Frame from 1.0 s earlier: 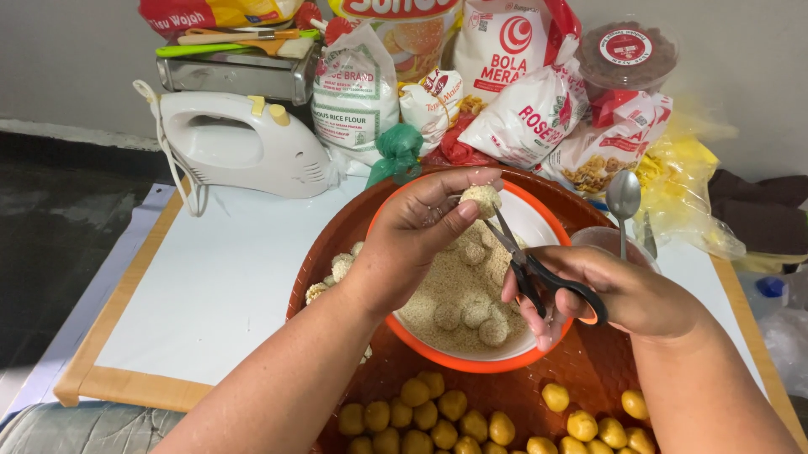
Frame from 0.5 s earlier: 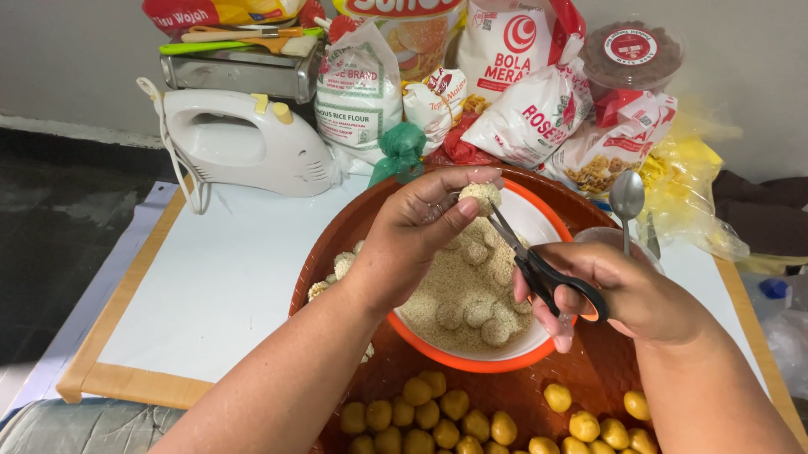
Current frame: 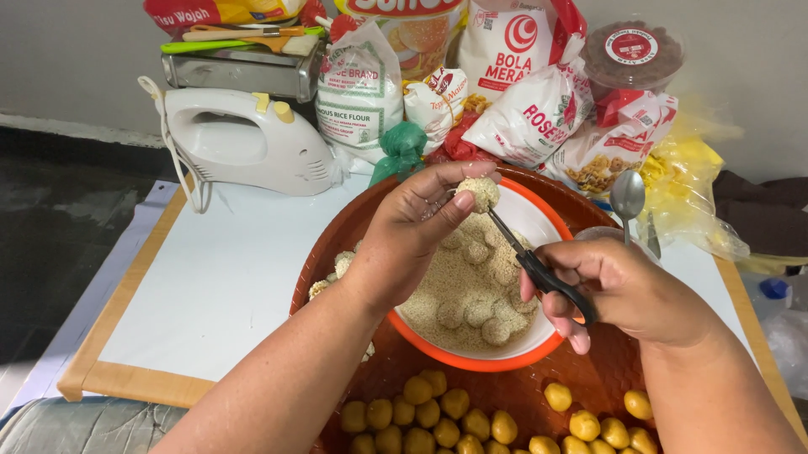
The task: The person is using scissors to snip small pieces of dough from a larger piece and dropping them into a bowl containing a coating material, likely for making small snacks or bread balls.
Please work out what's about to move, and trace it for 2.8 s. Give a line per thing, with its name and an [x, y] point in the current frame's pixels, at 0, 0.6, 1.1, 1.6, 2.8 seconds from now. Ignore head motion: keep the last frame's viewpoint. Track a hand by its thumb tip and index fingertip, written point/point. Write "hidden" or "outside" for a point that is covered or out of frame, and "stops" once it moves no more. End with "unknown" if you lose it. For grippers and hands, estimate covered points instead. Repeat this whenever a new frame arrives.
black and orange scissors: [532, 262] [536, 261] [540, 248] [536, 254] [533, 261]
left hand: [472, 199]/[486, 171] [458, 187]/[473, 157] [459, 190]/[471, 165] [468, 195]/[484, 169] [467, 196]/[481, 175]
right hand: [545, 302]/[525, 300] [561, 298]/[530, 301] [589, 287]/[524, 298] [583, 298]/[520, 303] [543, 301]/[530, 304]

